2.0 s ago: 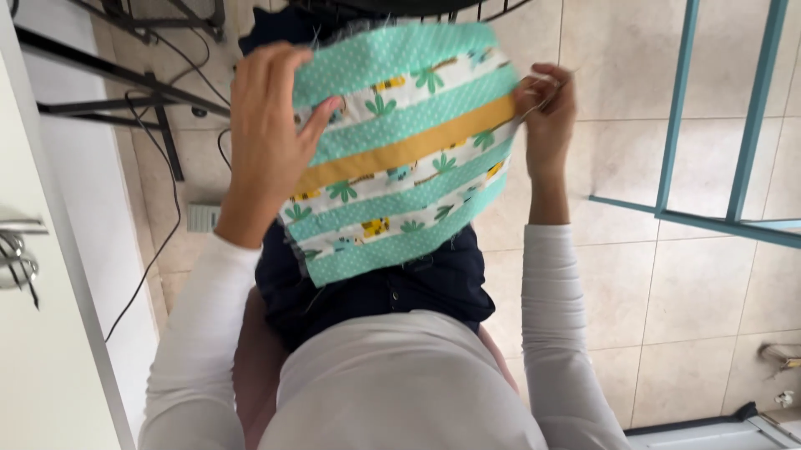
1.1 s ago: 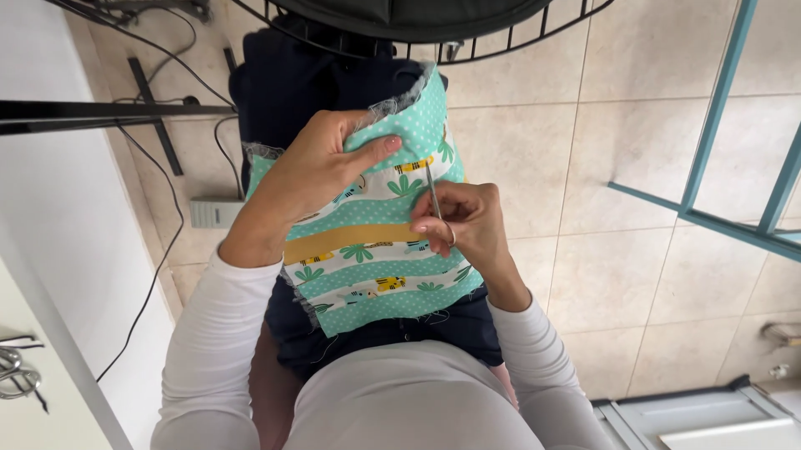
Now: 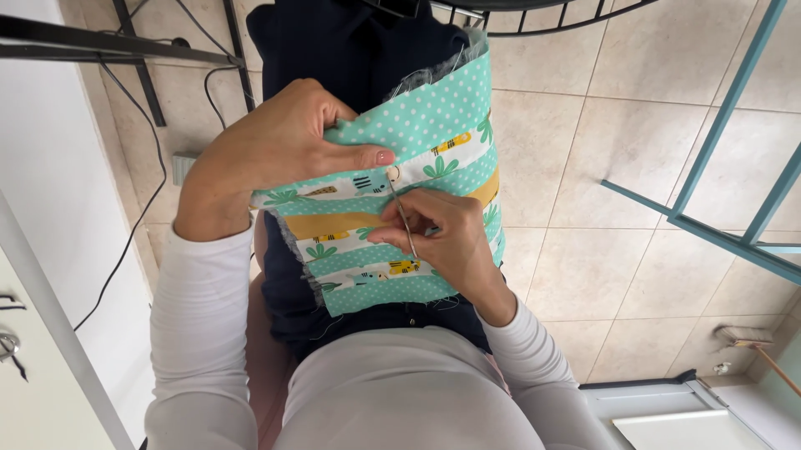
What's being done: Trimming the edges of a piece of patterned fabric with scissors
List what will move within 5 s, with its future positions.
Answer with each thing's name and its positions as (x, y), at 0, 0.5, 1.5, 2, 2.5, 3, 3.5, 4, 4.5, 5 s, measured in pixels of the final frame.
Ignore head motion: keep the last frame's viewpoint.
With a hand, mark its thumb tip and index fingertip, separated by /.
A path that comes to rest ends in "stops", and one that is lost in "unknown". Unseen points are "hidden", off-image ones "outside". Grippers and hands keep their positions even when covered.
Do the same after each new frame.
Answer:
mint striped patchwork fabric: (382, 194) (381, 193) (382, 191) (382, 190) (384, 190) (389, 194) (404, 196) stops
small metal scissors: (403, 220) (402, 218) (409, 212) (410, 215) (417, 209) (462, 204) (477, 192) (480, 189) (473, 189) (470, 191)
left hand: (396, 164)/(305, 139) (395, 162)/(305, 144) (393, 158)/(312, 157) (391, 157)/(313, 157) (391, 156)/(319, 162) (439, 159)/(351, 127) (468, 144)/(391, 117) (471, 144)/(393, 124) (470, 143)/(394, 113) (468, 143)/(392, 116)
right hand: (369, 240)/(391, 229) (369, 240)/(393, 231) (375, 233)/(395, 229) (379, 237)/(397, 231) (384, 232)/(399, 225) (427, 218)/(439, 219) (450, 207)/(458, 217) (459, 207)/(456, 210) (450, 209)/(455, 216) (446, 211)/(451, 218)

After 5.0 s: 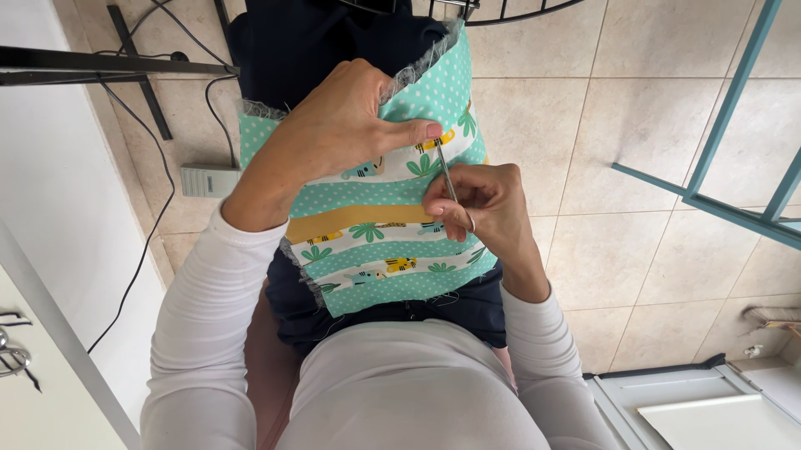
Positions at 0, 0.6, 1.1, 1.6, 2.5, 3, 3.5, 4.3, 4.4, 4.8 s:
mint striped patchwork fabric: (378, 191) (379, 191) (376, 192) (380, 195) (384, 199) (410, 190) (386, 180) (392, 175) stops
small metal scissors: (451, 184) (448, 186) (479, 156) (475, 162) (535, 110) (572, 78) (454, 186) (420, 210) stops
left hand: (446, 135)/(364, 113) (446, 134)/(364, 107) (447, 113)/(357, 119) (435, 154)/(364, 129) (393, 172)/(355, 174) (419, 176)/(388, 153) (332, 231)/(316, 178) (336, 173)/(346, 145) stops
right hand: (426, 205)/(435, 213) (420, 205)/(432, 213) (441, 148)/(458, 119) (451, 144)/(448, 154) outside (511, 94)/(524, 75) (411, 197)/(414, 183) (385, 234)/(401, 232) stops

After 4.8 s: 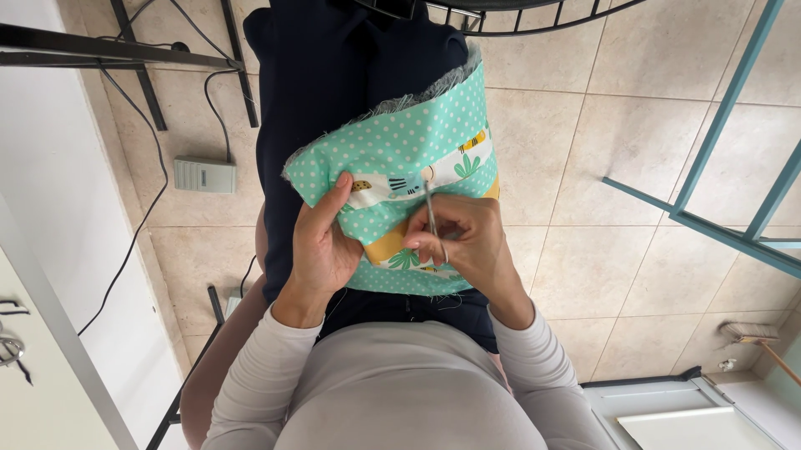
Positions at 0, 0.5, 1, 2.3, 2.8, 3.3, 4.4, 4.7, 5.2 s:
small metal scissors: (432, 219) (435, 217) (427, 224) (418, 228) (421, 222) (412, 229) (423, 225) (408, 235) (402, 237)
left hand: (346, 180)/(356, 157) (348, 185)/(358, 159) (343, 191)/(350, 163) (338, 200)/(337, 164) (342, 200)/(340, 165) (342, 207)/(337, 174) (344, 205)/(340, 170) (346, 210)/(341, 175) (346, 207)/(335, 175)
right hand: (395, 246)/(409, 240) (399, 241)/(411, 238) (392, 249)/(407, 244) (384, 257)/(401, 251) (388, 250)/(403, 248) (378, 261)/(396, 255) (387, 252)/(398, 247) (376, 265)/(389, 255) (371, 269)/(384, 256)

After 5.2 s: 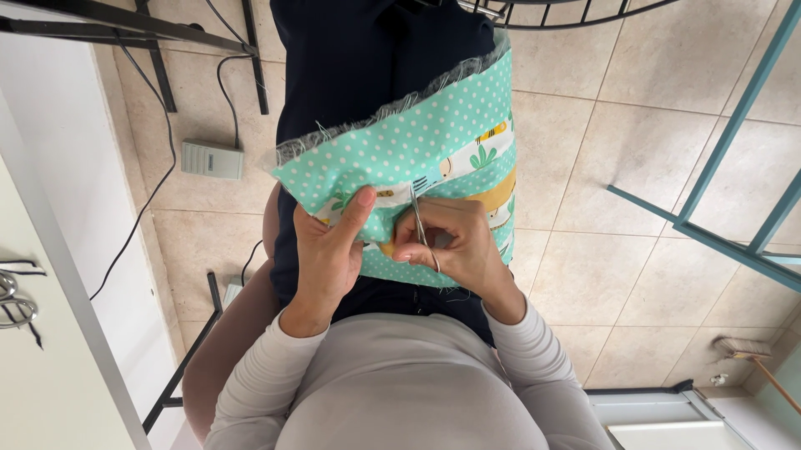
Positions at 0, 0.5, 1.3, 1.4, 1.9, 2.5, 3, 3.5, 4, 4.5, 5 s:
mint striped patchwork fabric: (409, 172) (410, 171) (409, 171) (409, 171) (411, 171) (412, 170) (414, 179) (425, 183) (428, 181) (493, 200) (436, 173)
small metal scissors: (421, 228) (420, 227) (408, 241) (408, 240) (407, 238) (457, 240) (479, 212) (469, 202) (590, 89) outside (461, 190)
left hand: (365, 195)/(356, 162) (366, 195)/(357, 164) (358, 202)/(361, 204) (359, 206)/(363, 210) (361, 203)/(367, 207) (358, 199)/(366, 192) (379, 214)/(357, 251) (430, 179)/(413, 181) (396, 148)/(388, 165) (517, 182)/(526, 158) (415, 134)/(399, 174)
right hand: (389, 257)/(401, 246) (387, 256)/(400, 247) (374, 265)/(393, 256) (375, 265)/(394, 256) (374, 265)/(392, 254) (408, 247)/(420, 241) (436, 189)/(446, 198) (431, 177)/(443, 186) outside outside (418, 206)/(441, 202)

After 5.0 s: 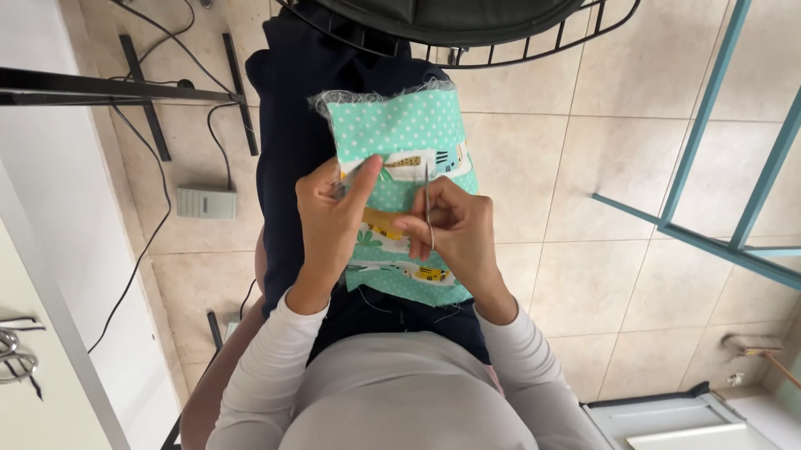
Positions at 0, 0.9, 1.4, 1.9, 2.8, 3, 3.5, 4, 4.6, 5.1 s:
small metal scissors: (428, 207) (417, 214) (416, 214) (414, 216) (416, 212) (423, 210) (420, 210) (412, 215) (410, 215) (403, 218)
left hand: (379, 161)/(369, 198) (363, 165)/(356, 173) (361, 168)/(356, 176) (361, 169)/(356, 174) (365, 174)/(359, 179) (363, 176)/(358, 180) (367, 178)/(361, 183) (368, 180)/(362, 185) stops
right hand: (390, 226)/(411, 220) (387, 233)/(400, 228) (391, 235)/(402, 232) (388, 239)/(400, 235) (391, 238)/(401, 234) (395, 230)/(405, 227) (392, 229)/(402, 226) (385, 239)/(396, 235) (382, 239)/(392, 232) (380, 246)/(390, 239)

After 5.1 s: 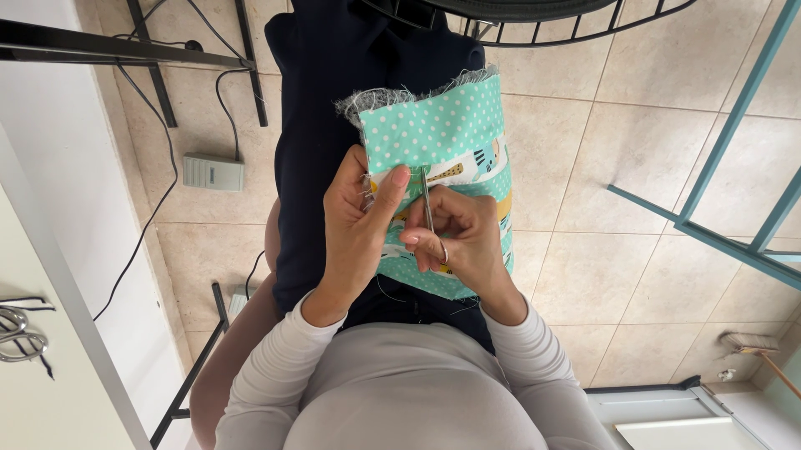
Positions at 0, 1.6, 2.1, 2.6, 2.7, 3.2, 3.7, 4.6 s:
mint striped patchwork fabric: (432, 181) (436, 185) (443, 191) (425, 179) (421, 181) (422, 183) (412, 173) (426, 168)
small metal scissors: (429, 214) (479, 194) (522, 143) (566, 92) (574, 82) (460, 216) (440, 234) (470, 223)
left hand: (403, 174)/(393, 181) (426, 169)/(414, 178) (415, 174)/(400, 157) (367, 184)/(357, 153) (357, 178)/(348, 146) (423, 203)/(402, 187) (422, 196)/(405, 190) (462, 176)/(449, 175)
right hand: (403, 242)/(412, 235) (458, 150)/(456, 158) unknown

